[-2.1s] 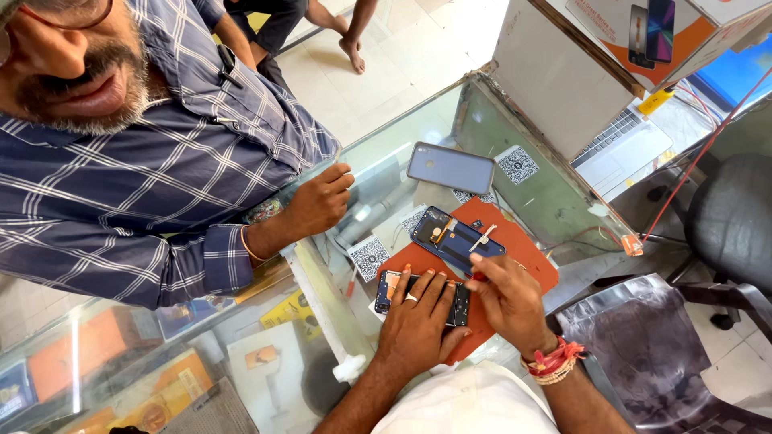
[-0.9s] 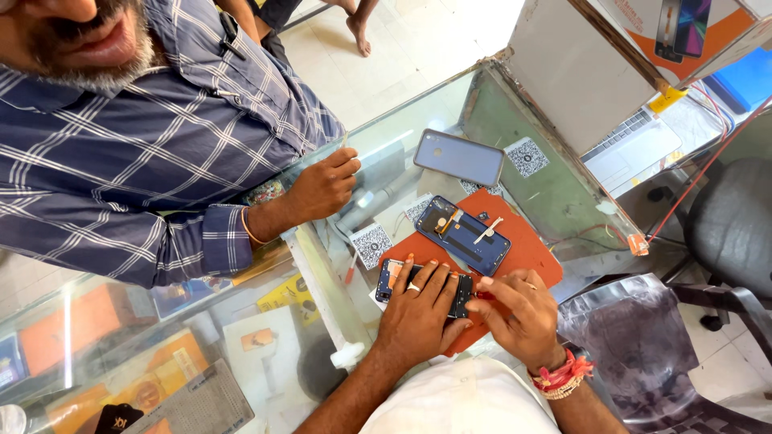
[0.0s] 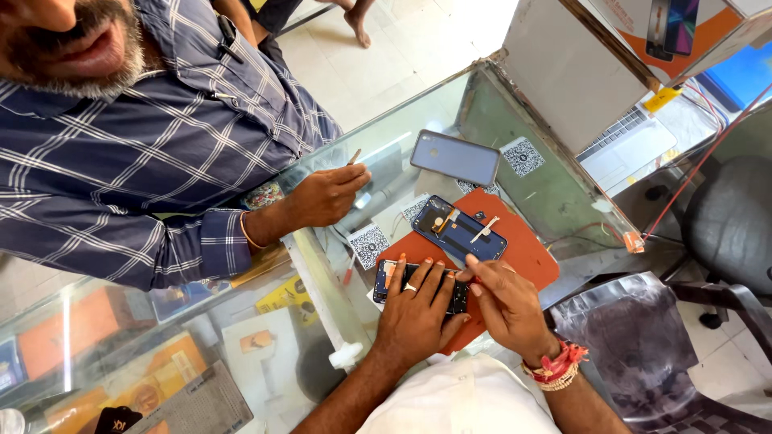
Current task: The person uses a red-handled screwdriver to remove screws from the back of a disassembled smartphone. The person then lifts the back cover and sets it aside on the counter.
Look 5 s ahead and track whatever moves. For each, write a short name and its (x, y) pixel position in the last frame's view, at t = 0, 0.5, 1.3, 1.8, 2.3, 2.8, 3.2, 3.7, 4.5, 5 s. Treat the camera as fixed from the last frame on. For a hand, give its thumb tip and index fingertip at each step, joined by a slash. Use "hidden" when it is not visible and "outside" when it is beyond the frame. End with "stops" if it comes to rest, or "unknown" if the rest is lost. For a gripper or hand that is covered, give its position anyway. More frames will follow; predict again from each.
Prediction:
red-handled screwdriver: (475, 278) (476, 279) (472, 275) (479, 276) (491, 281) (486, 289) (483, 291) (475, 290) stops
right hand: (473, 286)/(469, 257) (467, 288)/(468, 265) (467, 291)/(472, 258) (478, 282)/(476, 249) (489, 286)/(506, 253) (482, 293)/(490, 262) (480, 297)/(486, 268) (467, 304)/(472, 275) (486, 290)/(483, 261) (468, 293)/(474, 269)

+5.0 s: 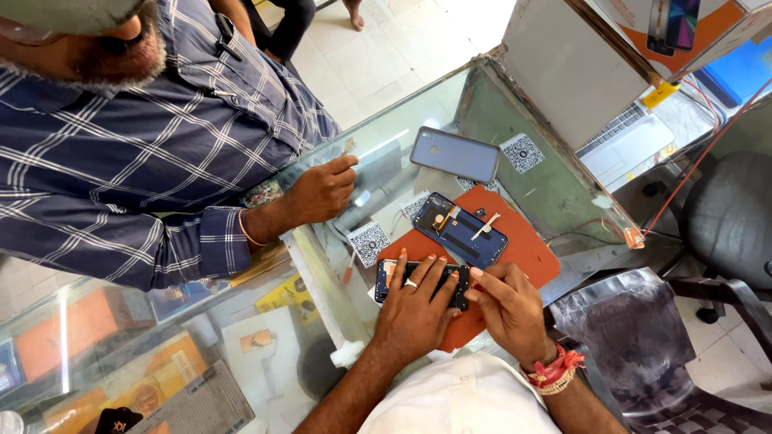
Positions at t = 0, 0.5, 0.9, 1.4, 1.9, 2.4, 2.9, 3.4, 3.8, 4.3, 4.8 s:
red-handled screwdriver: (476, 283) (475, 284) (494, 279) (488, 287) (481, 289) (477, 288) stops
left hand: (458, 314)/(454, 275) (459, 313)/(453, 274) (459, 311)/(450, 272) (459, 308)/(449, 269) (458, 308)/(448, 269) (455, 321)/(455, 306) stops
right hand: (469, 290)/(475, 266) (474, 297)/(476, 273) (492, 284)/(507, 255) (483, 291)/(495, 265) (477, 290)/(486, 269) (465, 297)/(473, 267) (478, 288)/(469, 265) (480, 287)/(470, 267) (461, 303)/(467, 272) (478, 292)/(473, 266) (483, 286)/(479, 265)

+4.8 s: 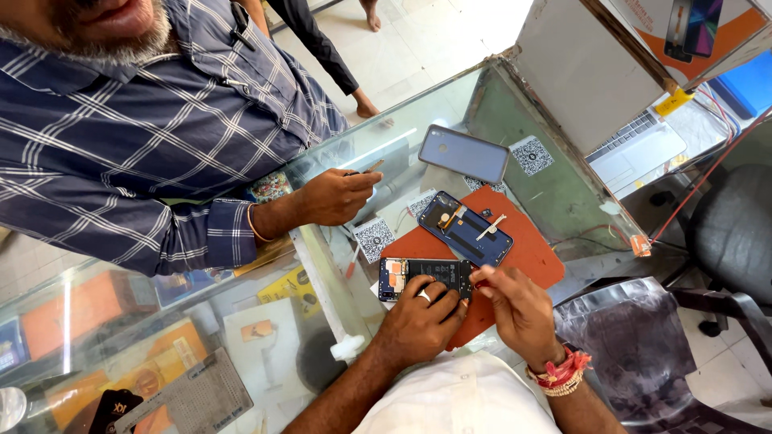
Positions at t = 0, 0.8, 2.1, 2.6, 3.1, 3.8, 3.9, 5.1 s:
red-handled screwdriver: (481, 283) (488, 297) (479, 300) (474, 293) (475, 294) (477, 284) (479, 288) (488, 289)
right hand: (488, 287)/(485, 266) (487, 298)/(494, 273) (472, 307)/(485, 286) (484, 294)/(472, 280) (469, 303)/(472, 281) (485, 294)/(477, 271) (473, 304)/(477, 275) (487, 296)/(494, 267)

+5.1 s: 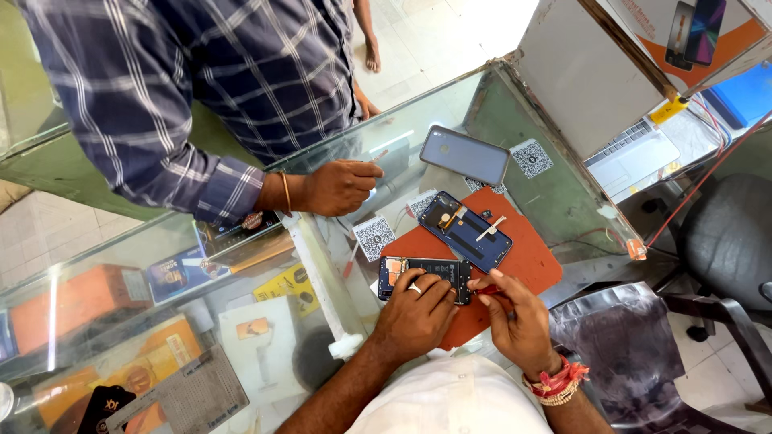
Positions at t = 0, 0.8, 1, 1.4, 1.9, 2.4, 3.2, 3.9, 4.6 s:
red-handled screwdriver: (487, 289) (503, 276) (487, 279) (484, 280) (486, 283) (485, 284) (459, 298) (453, 279) (435, 280)
opened smartphone with exposed battery: (425, 281) (424, 286) (420, 284) (419, 263) (434, 243) (439, 241) (408, 297) (424, 311) (427, 314)
left hand: (455, 311)/(453, 293) (430, 316)/(432, 260) (424, 311)/(417, 269) (430, 261)/(416, 245) (449, 261)/(449, 255) (458, 258)/(458, 246) (408, 287)/(405, 281) (428, 302)/(405, 301) (422, 266)/(419, 262)
right hand: (485, 296)/(494, 267) (491, 287)/(501, 266) (487, 284)/(488, 274) (489, 285)/(488, 275) (490, 287)/(486, 273) (490, 287)/(486, 273) (465, 297)/(459, 286) (452, 282)/(453, 273) (442, 282)/(458, 271)

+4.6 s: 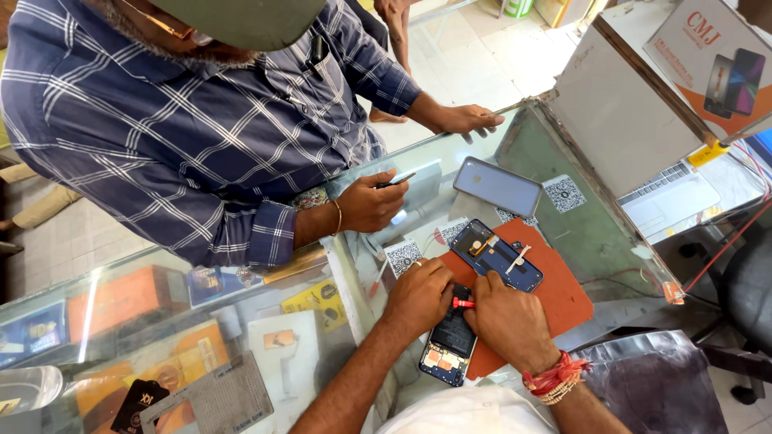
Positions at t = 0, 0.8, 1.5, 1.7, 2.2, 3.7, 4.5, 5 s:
red-handled screwdriver: (462, 303) (483, 288) (482, 283) (471, 284) (473, 283) (458, 272) (498, 273) (492, 282)
right hand: (469, 306)/(485, 295) (488, 294)/(493, 281) (480, 289)/(493, 257) (470, 289)/(480, 264) (471, 288)/(482, 261) (455, 275)/(457, 251) (494, 277)/(508, 246) (486, 286)/(499, 258)

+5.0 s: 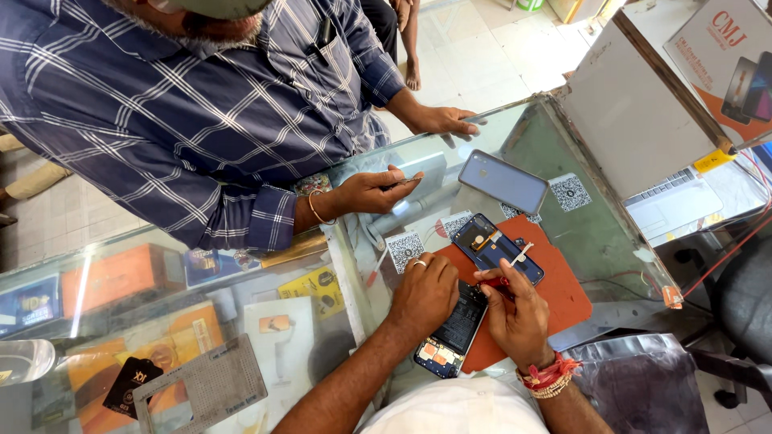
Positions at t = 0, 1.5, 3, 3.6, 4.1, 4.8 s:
red-handled screwdriver: (493, 282) (494, 286) (480, 279) (514, 277) (508, 285) (504, 287)
right hand: (486, 286)/(502, 258) (488, 285)/(504, 264) (469, 287)/(482, 258) (509, 280)/(532, 251) (502, 288)/(527, 264) (496, 290)/(520, 267)

